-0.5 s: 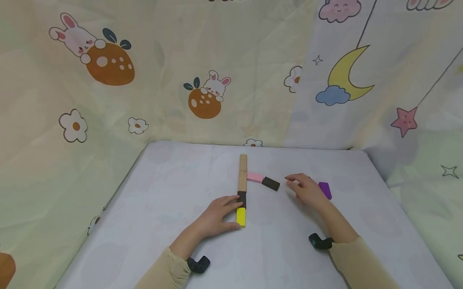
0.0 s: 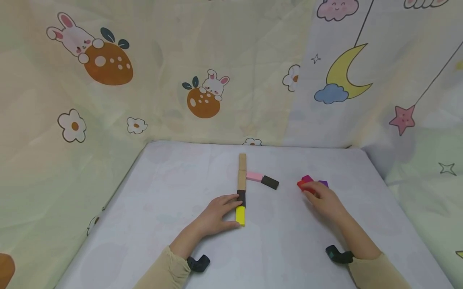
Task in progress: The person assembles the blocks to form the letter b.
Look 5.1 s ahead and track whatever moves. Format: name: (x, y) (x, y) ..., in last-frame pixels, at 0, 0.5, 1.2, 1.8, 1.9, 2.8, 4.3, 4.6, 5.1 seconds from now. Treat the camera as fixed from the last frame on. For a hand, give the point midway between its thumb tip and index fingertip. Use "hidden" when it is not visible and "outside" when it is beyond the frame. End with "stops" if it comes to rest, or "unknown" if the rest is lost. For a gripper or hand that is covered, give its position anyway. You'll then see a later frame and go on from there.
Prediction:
red block: (302, 185) (301, 189) (302, 190) (295, 191) (294, 191) (287, 192) (282, 195) stops
right hand: (305, 191) (306, 193) (308, 192) (300, 194) (298, 194) (291, 194) (282, 194) stops

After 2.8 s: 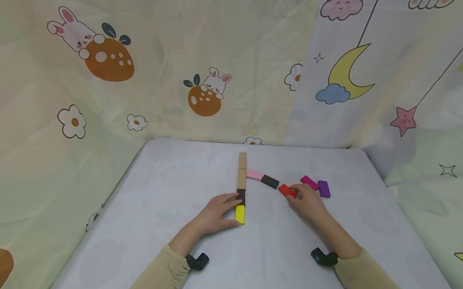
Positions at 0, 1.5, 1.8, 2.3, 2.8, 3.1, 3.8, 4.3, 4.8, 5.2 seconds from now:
magenta block: (310, 182) (310, 182) (310, 182) (310, 182) (310, 182) (310, 182) (303, 184) (302, 188) stops
right hand: (291, 194) (282, 194) (281, 194) (281, 194) (283, 192) (295, 189) (310, 190) (312, 188) (307, 189) (305, 190)

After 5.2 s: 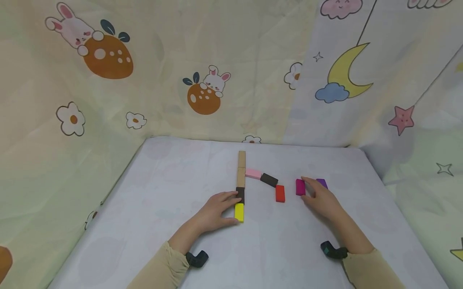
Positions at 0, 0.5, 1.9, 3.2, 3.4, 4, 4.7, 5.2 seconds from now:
magenta block: (300, 187) (300, 189) (282, 203) (272, 208) stops
right hand: (304, 188) (304, 189) (285, 207) (276, 216) (276, 214) (322, 188) (325, 188) (320, 188)

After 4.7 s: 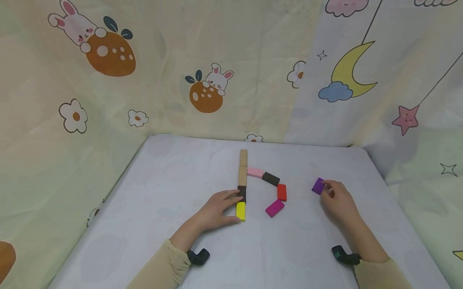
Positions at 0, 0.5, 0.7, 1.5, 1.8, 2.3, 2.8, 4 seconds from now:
purple block: (319, 185) (317, 187) (318, 188) (316, 190) (315, 190) (314, 191) (305, 192) (263, 207)
right hand: (327, 187) (322, 187) (322, 188) (321, 189) (319, 190) (319, 191) (308, 194) (264, 210)

